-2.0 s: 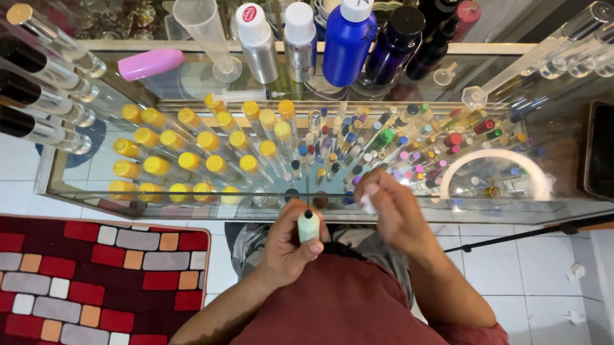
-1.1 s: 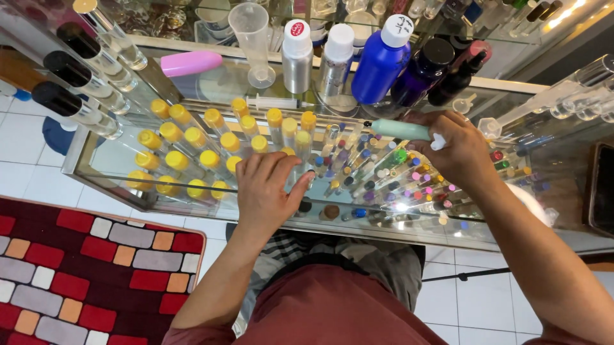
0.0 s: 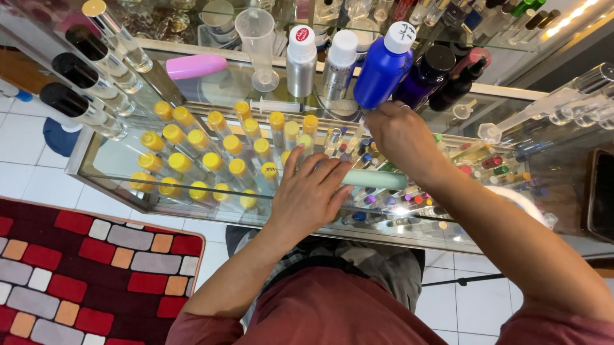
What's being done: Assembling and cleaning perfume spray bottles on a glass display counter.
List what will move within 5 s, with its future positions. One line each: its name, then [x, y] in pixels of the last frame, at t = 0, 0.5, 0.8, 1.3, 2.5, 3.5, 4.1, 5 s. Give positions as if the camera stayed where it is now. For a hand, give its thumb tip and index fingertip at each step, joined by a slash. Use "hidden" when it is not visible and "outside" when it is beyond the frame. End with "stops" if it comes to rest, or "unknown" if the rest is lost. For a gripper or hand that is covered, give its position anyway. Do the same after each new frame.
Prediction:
mint green spray bottle: [372, 179] [367, 176] [386, 141] [402, 121] [411, 123] stops
white tissue: [364, 122] hidden hidden hidden hidden [378, 203] [364, 223] [422, 179]
slim clear measuring cylinder with hexagonal base: [539, 108] [539, 108] [539, 108] [539, 108] [534, 105] [377, 156] [366, 170] [397, 198]
left hand: [350, 189]/[349, 163] [349, 187]/[352, 160] [342, 201]/[336, 169] [296, 166]/[280, 139] [348, 186]/[340, 158] [370, 195]/[374, 183] [369, 196]/[371, 173] [388, 225]/[385, 204]
right hand: [372, 126]/[373, 124] [372, 190]/[375, 162] [391, 154]/[395, 134] [407, 135]/[411, 113] [512, 113]/[517, 112] [372, 222]/[383, 202] [365, 231]/[372, 222] [429, 181]/[438, 171]

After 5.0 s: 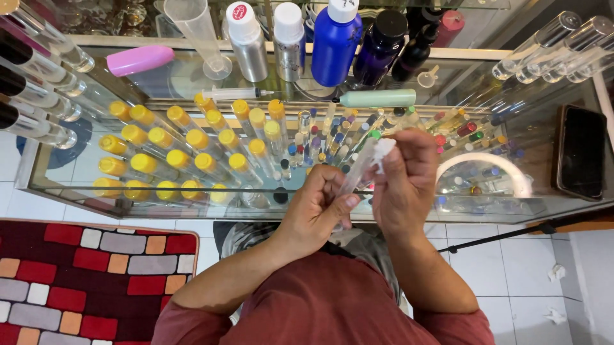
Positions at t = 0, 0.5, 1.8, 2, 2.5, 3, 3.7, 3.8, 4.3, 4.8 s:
white tissue: [383, 150] [322, 180] hidden hidden hidden hidden [434, 89] [436, 100] [492, 115] [468, 119]
slim clear measuring cylinder with hexagonal base: [357, 172] [339, 168] [462, 34] [487, 49] [510, 53] stops
small clear plastic funnel: [428, 78] [428, 78] [428, 78] [428, 78] [428, 78] [428, 78] [428, 78] [428, 78] [428, 78] [434, 103]
left hand: [353, 201]/[352, 180] [332, 191]/[319, 175] [286, 171]/[275, 163] [286, 173]/[276, 163] [287, 176]/[277, 164] [287, 178]/[277, 166] [292, 183]/[280, 170] [295, 184]/[283, 170] [377, 188]/[372, 166] [455, 138]/[455, 126]
right hand: [389, 152]/[398, 140] [340, 187]/[334, 183] [458, 42]/[458, 38] [479, 60]/[478, 59] [502, 69]/[519, 69] [447, 56]/[441, 54] [446, 94]/[437, 93] [448, 108]/[439, 105] [485, 134]/[487, 126] [468, 137]/[476, 122]

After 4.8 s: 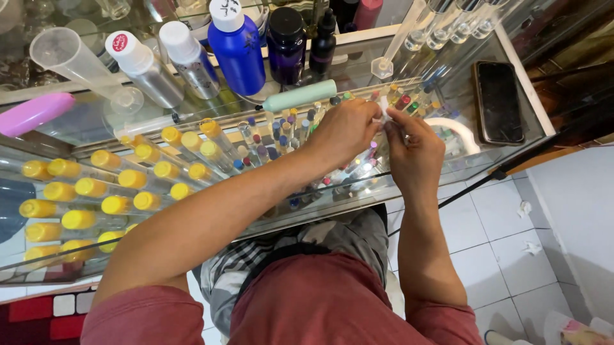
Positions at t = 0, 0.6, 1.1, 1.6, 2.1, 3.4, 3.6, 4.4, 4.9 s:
white tissue: [384, 108] [346, 127] [298, 173] [300, 191] [302, 197] [302, 178] [292, 188] [309, 199] [295, 202]
small clear plastic funnel: [326, 112] [330, 140] [253, 177] [235, 209] [226, 224] [200, 217] hidden hidden hidden
left hand: [378, 128]/[375, 116] [335, 138]/[335, 134] [280, 165]/[283, 153] [277, 188]/[290, 178] [279, 201]/[293, 188] [249, 190]/[257, 175] [280, 198]/[279, 173] [282, 202]/[275, 196] [284, 214]/[278, 204]
right hand: [388, 125]/[390, 110] [353, 146]/[354, 133] [307, 181]/[307, 169] [304, 201]/[300, 187] [303, 201]/[303, 192] [313, 181]/[310, 175] [304, 188]/[301, 181] [290, 206]/[296, 192] [299, 204]/[296, 196]

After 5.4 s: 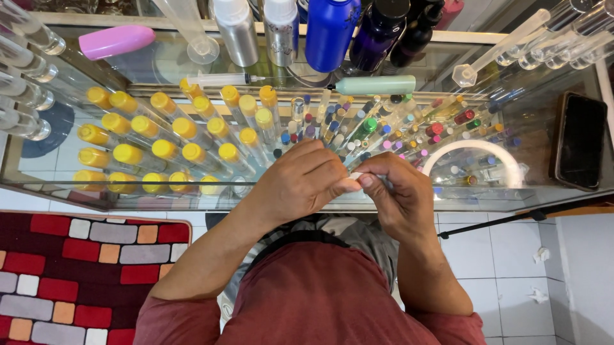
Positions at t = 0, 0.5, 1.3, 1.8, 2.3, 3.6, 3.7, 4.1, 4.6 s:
white tissue: [357, 176] [365, 181] [371, 170] [378, 179] [374, 179] [361, 174] [359, 170] [360, 179] [369, 177]
left hand: [356, 190]/[345, 177] [351, 181]/[343, 173] [340, 183]/[326, 162] [335, 176]/[337, 159] [333, 179]/[321, 155] [335, 179]/[326, 155] [332, 175]/[328, 152] [341, 182]/[340, 165] [329, 181]/[321, 161]
right hand: [360, 176]/[361, 174] [353, 186]/[358, 168] [361, 178]/[364, 162] [370, 179]/[377, 167] [366, 178]/[371, 168] [354, 173]/[357, 161] [354, 172]/[359, 162] [351, 180]/[355, 168] [361, 177]/[367, 166]

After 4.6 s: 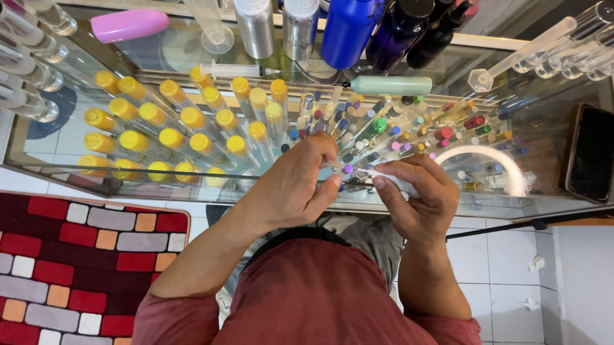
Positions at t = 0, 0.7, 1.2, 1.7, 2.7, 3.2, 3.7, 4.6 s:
white tissue: [383, 177] [377, 178] [374, 176] [422, 164] [364, 176] stops
small clear plastic funnel: [331, 171] [344, 171] [342, 172] [322, 160] [347, 172] [349, 173] [349, 181] [309, 160]
left hand: [343, 180]/[336, 158] [342, 176]/[345, 165] [344, 178]/[345, 164] [335, 166]/[338, 152] [345, 181]/[351, 166] [343, 178]/[350, 165] [359, 194]/[360, 169] [308, 154]/[321, 144]
right hand: [374, 177]/[382, 167] [369, 177]/[379, 167] [363, 176]/[372, 165] [408, 169]/[414, 162] [369, 185]/[381, 179] [376, 185]/[379, 179] [381, 189]/[384, 180] [379, 187]/[385, 179]

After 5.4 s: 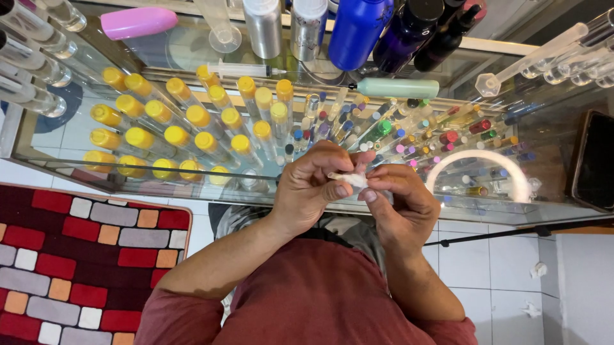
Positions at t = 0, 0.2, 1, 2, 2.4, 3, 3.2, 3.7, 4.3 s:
white tissue: [355, 180] [360, 182] [365, 185] [301, 174] [397, 134] [415, 127] [362, 152] [366, 155] [380, 151]
slim clear measuring cylinder with hexagonal base: [532, 58] [532, 58] [532, 58] [532, 58] [532, 58] [532, 58] [532, 58] [532, 58] [516, 35]
small clear plastic funnel: [341, 178] [343, 178] [348, 176] [297, 142] [303, 146] [303, 147] [315, 146] [348, 158] [345, 156]
left hand: [344, 190]/[347, 168] [345, 190]/[340, 171] [343, 183]/[346, 149] [294, 148]/[288, 130] [297, 151]/[293, 134] [300, 151]/[298, 135] [313, 152]/[314, 138] [353, 158]/[358, 148] [334, 147]/[353, 147]
right hand: [366, 192]/[372, 183] [368, 192]/[378, 183] [371, 194]/[392, 186] [328, 203]/[312, 181] [404, 151]/[402, 137] [414, 147]/[406, 133] [379, 160]/[375, 148] [380, 162]/[385, 142] [504, 42]/[514, 40]

